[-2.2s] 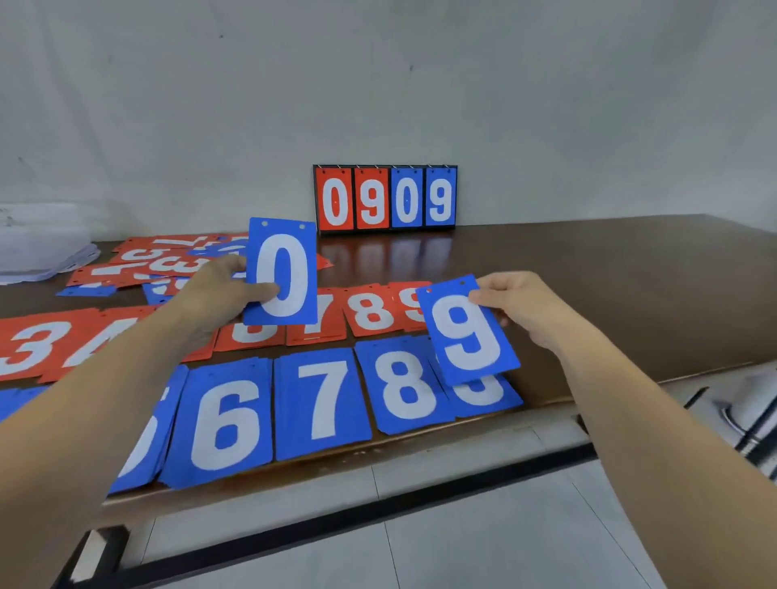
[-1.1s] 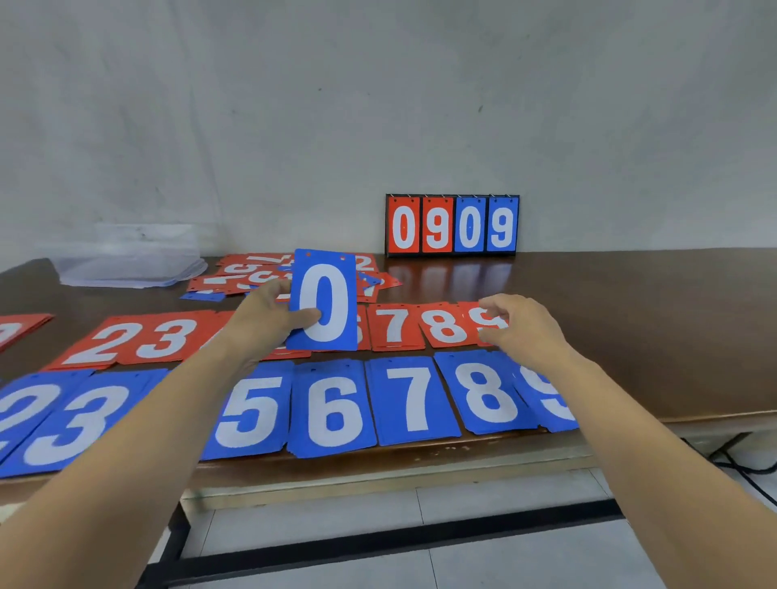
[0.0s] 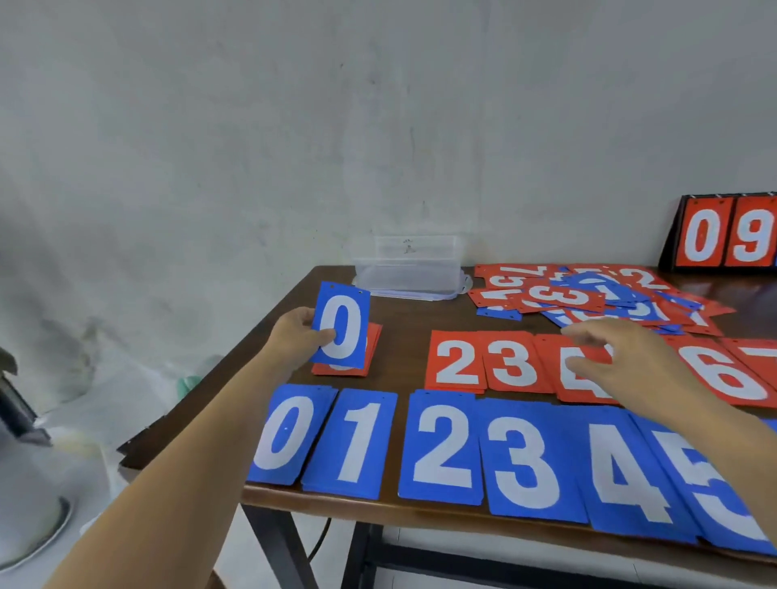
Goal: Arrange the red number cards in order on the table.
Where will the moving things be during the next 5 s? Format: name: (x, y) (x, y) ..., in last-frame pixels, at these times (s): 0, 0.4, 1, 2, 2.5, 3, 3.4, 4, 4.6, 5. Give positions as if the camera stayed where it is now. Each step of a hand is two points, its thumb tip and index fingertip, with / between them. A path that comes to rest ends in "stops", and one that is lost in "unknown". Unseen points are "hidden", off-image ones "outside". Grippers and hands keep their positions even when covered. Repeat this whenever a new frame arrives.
blue 0 card: (341, 325) (312, 354) (286, 423) (275, 418) stops
red 3 card: (559, 296) (559, 296) (559, 296) (559, 296) (559, 296) (559, 296) (555, 298) (549, 279) (554, 266) (570, 262)
blue 7 card: (603, 290) (603, 290) (603, 290) (603, 290) (603, 290) (603, 290) (602, 289) (611, 283) (629, 260) (666, 247)
left hand: (337, 331)/(328, 321) (299, 359)/(303, 355) (269, 427)/(257, 400) (490, 364)/(471, 326) (548, 314)/(529, 295) (584, 298)/(549, 268) (570, 300)/(541, 276) (538, 271)/(527, 266) (541, 264)/(533, 256) (553, 270)/(555, 262)
right hand: (567, 359)/(560, 329) (532, 357)/(526, 328) (486, 361)/(480, 333) (592, 379)/(588, 350) (666, 326)/(664, 314) (603, 289)/(636, 290) (612, 295)/(637, 287) (647, 277)/(661, 292) (664, 265)/(661, 268) (705, 256)/(710, 258)

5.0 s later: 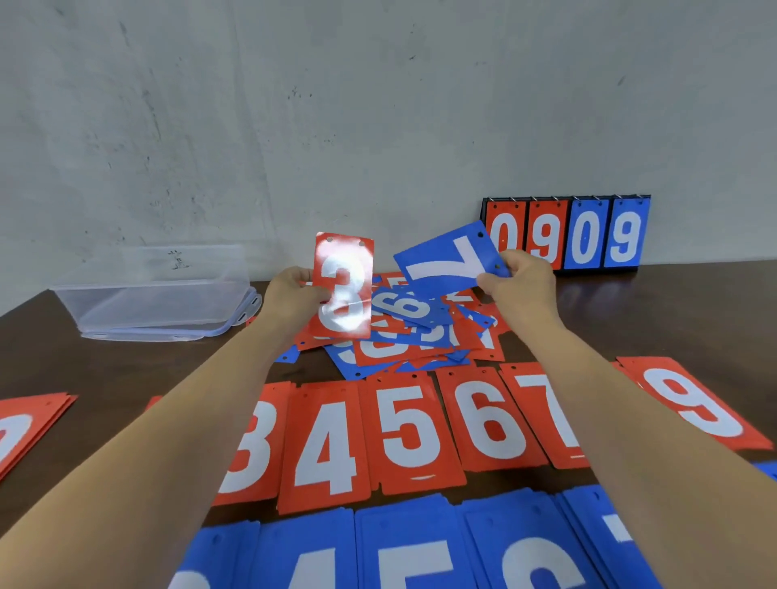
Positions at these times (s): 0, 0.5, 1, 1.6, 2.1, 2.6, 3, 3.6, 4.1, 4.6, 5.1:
red 3 card: (342, 285) (289, 328) (233, 422) (247, 450) stops
blue 7 card: (450, 261) (475, 290) (446, 365) (462, 394) (583, 480) outside stops
red 8 card: hidden hidden hidden hidden (356, 314) (356, 314) (356, 314) (356, 314) (356, 314) (361, 307) (349, 292)
blue 9 card: (403, 306) (403, 306) (403, 306) (403, 306) (403, 306) (403, 306) (403, 306) (403, 306) (403, 306) (424, 297) (448, 295)
left hand: (327, 295)/(328, 284) (270, 316)/(267, 318) (214, 402)/(208, 405) (224, 430)/(201, 428) (270, 425)/(257, 381) (365, 457)/(338, 401) (406, 495)/(373, 422) (365, 343)/(336, 304) (346, 318)/(318, 291) (366, 312)/(335, 287) (331, 294)/(319, 285)
right hand: (482, 274)/(486, 276) (505, 277)/(504, 277) (467, 315)/(465, 306) (481, 339)/(487, 325) (601, 414)/(597, 397) (688, 527)/(682, 485) (675, 531)/(658, 474) (478, 335)/(493, 328) (431, 314)/(449, 314) (415, 311)/(454, 284) (468, 296)/(471, 287)

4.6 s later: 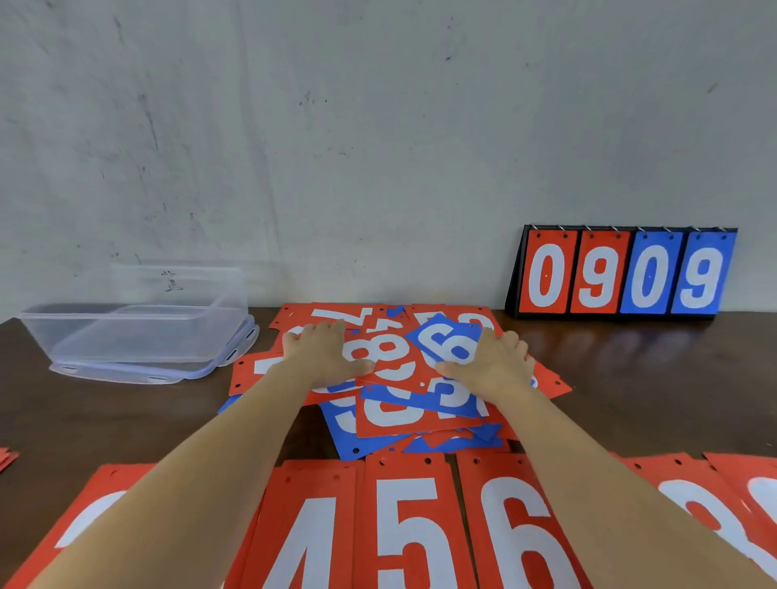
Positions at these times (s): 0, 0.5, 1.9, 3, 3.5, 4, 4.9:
red 8 card: (370, 350) (357, 332) (376, 345) (600, 443) (653, 483) (697, 517) (691, 510)
blue 9 card: (447, 342) (477, 344) (521, 349) outside outside outside outside
left hand: (375, 358)/(343, 322) (335, 334)/(323, 321) (352, 389)/(344, 372) (564, 478)/(550, 455) unknown
right hand: (435, 360)/(484, 327) (501, 348)/(506, 335) (587, 353)/(592, 359) outside outside outside outside

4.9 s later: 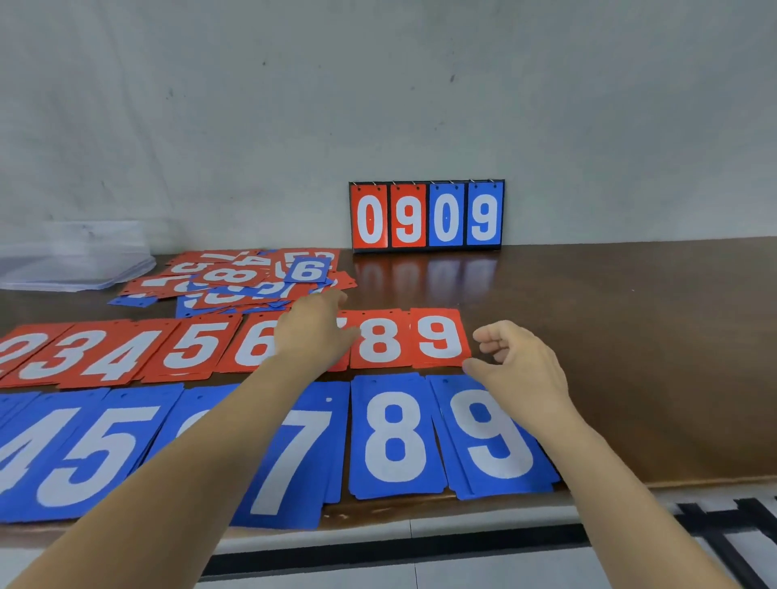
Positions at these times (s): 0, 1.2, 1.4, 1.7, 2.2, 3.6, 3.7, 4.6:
red 4 card: (250, 260) (250, 260) (250, 260) (250, 260) (248, 263) (198, 267) (191, 268) (151, 244)
red 8 card: (228, 276) (228, 276) (228, 276) (224, 296) (237, 296) (227, 288) (224, 281) (222, 251)
left hand: (357, 322)/(340, 288) (162, 283)/(144, 271) (165, 288)/(149, 273) (163, 287)/(167, 275) (227, 263)/(236, 254) (194, 276)/(180, 254) (182, 264)/(177, 253) (139, 258)/(142, 252)
right hand: (464, 355)/(474, 334) (243, 268)/(262, 258) (220, 280)/(240, 259) (253, 286)/(233, 291) (235, 283)/(251, 268) (217, 290)/(265, 262) (219, 288)/(252, 253) (246, 238)/(244, 231)

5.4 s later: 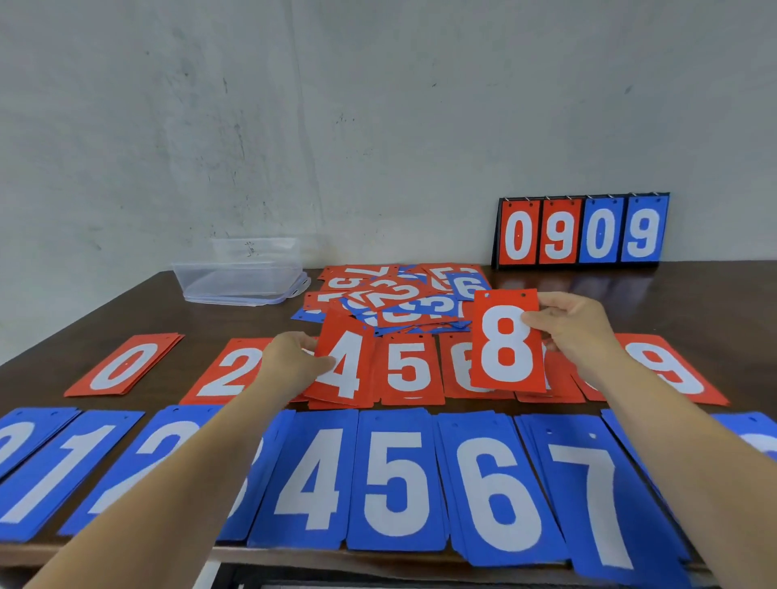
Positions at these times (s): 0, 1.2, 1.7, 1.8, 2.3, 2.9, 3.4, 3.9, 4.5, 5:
red 4 card: (342, 359) hidden (352, 372) stops
red 8 card: (506, 341) (618, 349) (602, 370) stops
red 2 card: (391, 289) (391, 289) (391, 289) (391, 289) (391, 289) (391, 289) (396, 290) (391, 275) (372, 291) (350, 333)
blue 6 card: (469, 287) (469, 287) (469, 287) (469, 287) (469, 287) (469, 287) (471, 281) (483, 261) (494, 270) (485, 355)
left hand: (335, 356)/(321, 349) (414, 332)/(397, 306) (448, 330)/(429, 301) (450, 329)/(431, 301) (415, 309)/(399, 294) (407, 300)/(373, 282) (403, 295)/(381, 275) (381, 265)/(372, 260) (366, 301)/(366, 300) (339, 343)/(332, 332)
right hand: (523, 312)/(526, 298) (628, 317)/(630, 304) (603, 344)/(608, 320) (603, 341)/(607, 318) (529, 300)/(536, 292) (462, 287)/(495, 286) (472, 296)/(493, 276) (498, 270)/(507, 271) (515, 293)/(527, 292) (520, 380)/(529, 351)

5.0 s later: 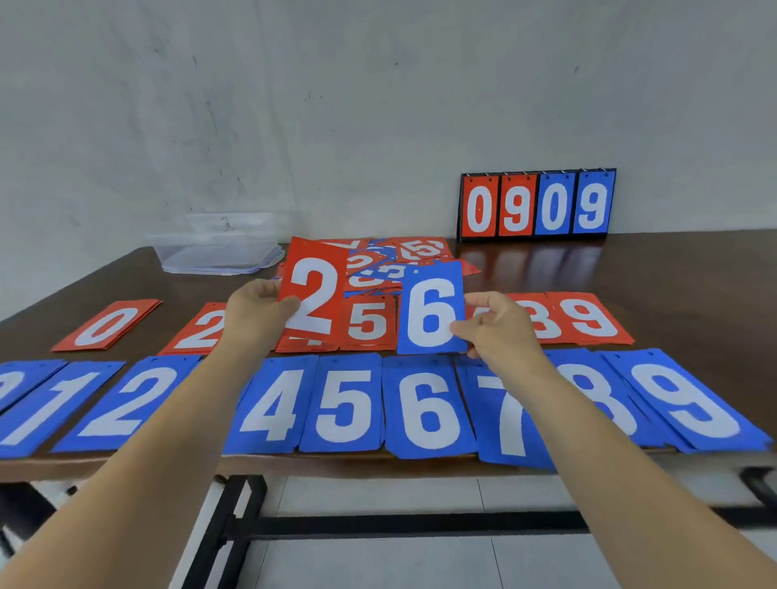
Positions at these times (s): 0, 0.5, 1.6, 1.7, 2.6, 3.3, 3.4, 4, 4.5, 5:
red 2 card: (312, 290) (267, 331) (200, 316) (210, 314) (210, 322) (210, 322) (210, 322) (210, 322) (210, 322) hidden
blue 6 card: (432, 308) (439, 383) (452, 430) (452, 430) (452, 430) hidden hidden hidden hidden hidden
red 2 card: (362, 261) (362, 261) (362, 261) (362, 261) (362, 261) (362, 261) (362, 261) (351, 258) (335, 239) (334, 223)
blue 3 card: (392, 271) (392, 271) (392, 271) (392, 271) (392, 271) (392, 271) (392, 271) (390, 276) (415, 268) (411, 224)
left hand: (297, 293)/(292, 286) (240, 334)/(237, 323) (169, 315)/(165, 307) (179, 311)/(174, 303) (242, 297)/(237, 283) (327, 264)/(310, 252) (343, 263)/(321, 247) (341, 260)/(332, 241) (319, 235)/(317, 234) (311, 215)/(313, 230)
right hand: (452, 321)/(462, 298) (457, 396)/(462, 362) (346, 324)/(350, 298) (345, 315)/(349, 290) (391, 283)/(394, 270) (402, 265)/(418, 258) (395, 269)/(422, 255) (403, 269)/(412, 262) (443, 251)/(442, 252) (431, 240)/(429, 240)

